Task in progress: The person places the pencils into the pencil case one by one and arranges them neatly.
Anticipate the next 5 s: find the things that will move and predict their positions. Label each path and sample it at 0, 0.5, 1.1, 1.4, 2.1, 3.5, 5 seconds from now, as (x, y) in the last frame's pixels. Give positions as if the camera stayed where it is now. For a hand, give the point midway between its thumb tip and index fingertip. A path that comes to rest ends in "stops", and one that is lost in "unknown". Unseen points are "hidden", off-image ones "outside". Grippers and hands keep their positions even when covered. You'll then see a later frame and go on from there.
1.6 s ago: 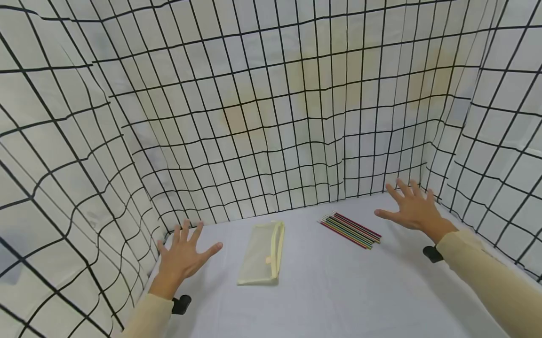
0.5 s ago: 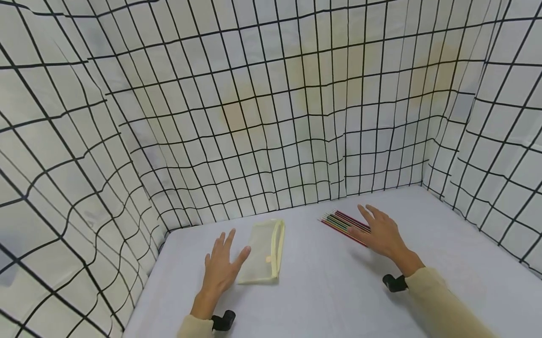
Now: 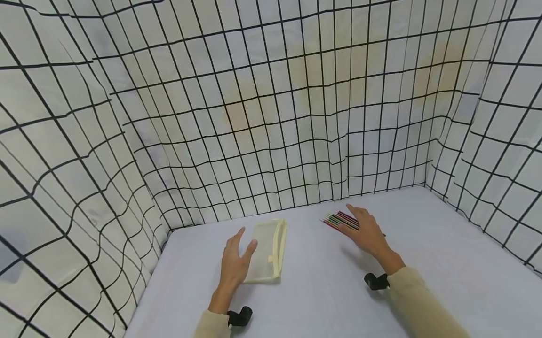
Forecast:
red pencil: (346, 234) (346, 234) (346, 234) (346, 234) (343, 240) (335, 241) (301, 249)
left hand: (240, 234) (252, 242) (261, 248) stops
right hand: (333, 215) (328, 219) (330, 226) (331, 230) (331, 239) (322, 233) (290, 241)

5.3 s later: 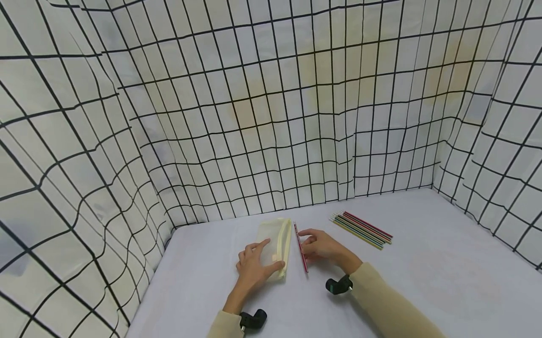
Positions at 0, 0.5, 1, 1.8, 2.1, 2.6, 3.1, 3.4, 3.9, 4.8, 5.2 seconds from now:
red pencil: (302, 250) (291, 250) (286, 250) hidden hidden hidden hidden hidden hidden hidden hidden
right hand: (289, 242) (280, 241) (276, 240) (277, 242) (285, 238) (302, 232) (319, 226) (326, 224) (337, 225) (341, 231) (341, 234)

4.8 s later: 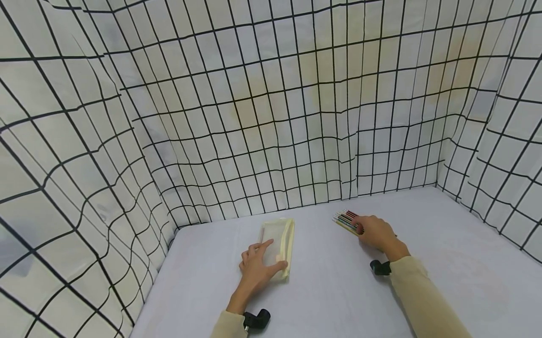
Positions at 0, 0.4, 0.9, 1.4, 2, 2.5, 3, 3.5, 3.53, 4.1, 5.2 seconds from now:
yellow pencil: (359, 236) (358, 236) (356, 234) (351, 229) (347, 232) (340, 236) (330, 242) (317, 250) (315, 251) (305, 254) (288, 251)
right hand: (345, 230) (344, 233) (343, 230) (337, 223) (333, 223) (326, 227) (316, 233) (303, 241) (302, 242) (292, 246) (278, 239)

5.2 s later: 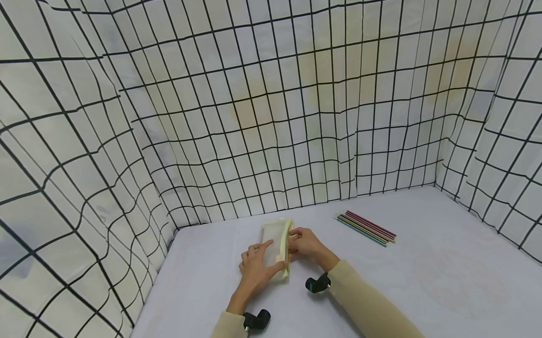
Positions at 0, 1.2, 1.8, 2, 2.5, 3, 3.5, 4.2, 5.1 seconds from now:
right hand: (277, 239) (287, 239) (309, 232) (316, 231) (329, 227) (338, 224) (342, 226) stops

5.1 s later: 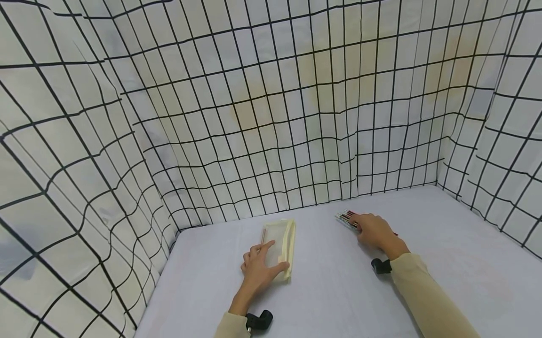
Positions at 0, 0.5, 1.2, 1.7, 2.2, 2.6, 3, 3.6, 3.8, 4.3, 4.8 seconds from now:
gray-blue pencil: (361, 235) (357, 235) (348, 233) (342, 237) (337, 238) (330, 243) (324, 246) (310, 253) (306, 252) (299, 251) (293, 251)
right hand: (344, 229) (338, 225) (334, 221) (328, 224) (323, 227) (317, 231) (311, 235) (297, 241) (293, 241) (287, 239) (281, 238)

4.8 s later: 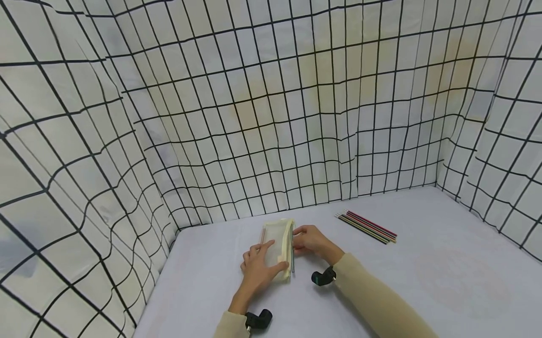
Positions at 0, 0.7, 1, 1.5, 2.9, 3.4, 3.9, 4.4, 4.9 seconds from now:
right hand: (281, 238) (276, 240) (282, 238) (299, 232) (335, 222) (340, 223) (343, 226) stops

